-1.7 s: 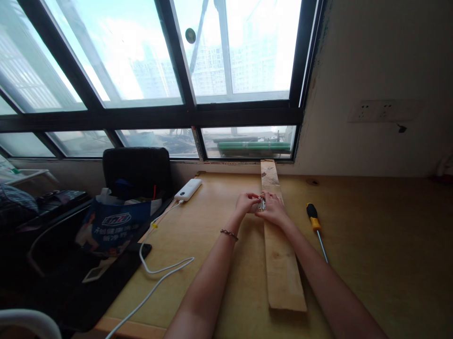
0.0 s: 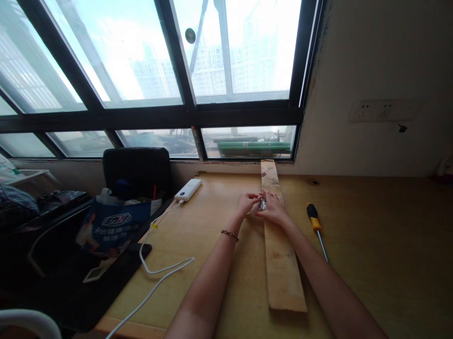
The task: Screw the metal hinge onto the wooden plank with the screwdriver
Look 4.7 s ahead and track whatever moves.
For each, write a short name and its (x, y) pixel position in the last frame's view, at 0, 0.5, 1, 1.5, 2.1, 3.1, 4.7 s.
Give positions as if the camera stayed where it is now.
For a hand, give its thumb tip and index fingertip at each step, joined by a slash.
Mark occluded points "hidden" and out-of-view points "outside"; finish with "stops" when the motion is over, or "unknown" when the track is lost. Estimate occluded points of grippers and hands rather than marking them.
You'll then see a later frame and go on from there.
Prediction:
small thin wooden piece: (253, 211) (254, 211) (253, 212) (254, 210) (255, 212) (252, 213) (227, 213)
left hand: (261, 199)/(261, 197) (262, 200)/(260, 200) (261, 200)/(262, 199) (262, 199)/(259, 200) (263, 199)/(259, 201) (262, 198)/(260, 199) (215, 212)/(216, 213)
right hand: (257, 213)/(261, 191) (260, 211)/(261, 191) (260, 211)/(261, 191) (260, 210)/(261, 191) (260, 210)/(261, 191) (259, 207)/(262, 189) (343, 220)/(342, 212)

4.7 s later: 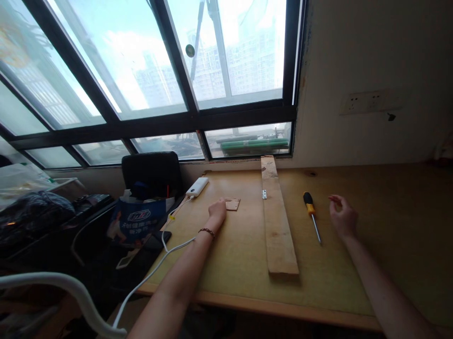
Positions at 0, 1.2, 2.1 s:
left hand: (221, 204)/(222, 205) (239, 209)/(236, 204) (238, 202)/(235, 202)

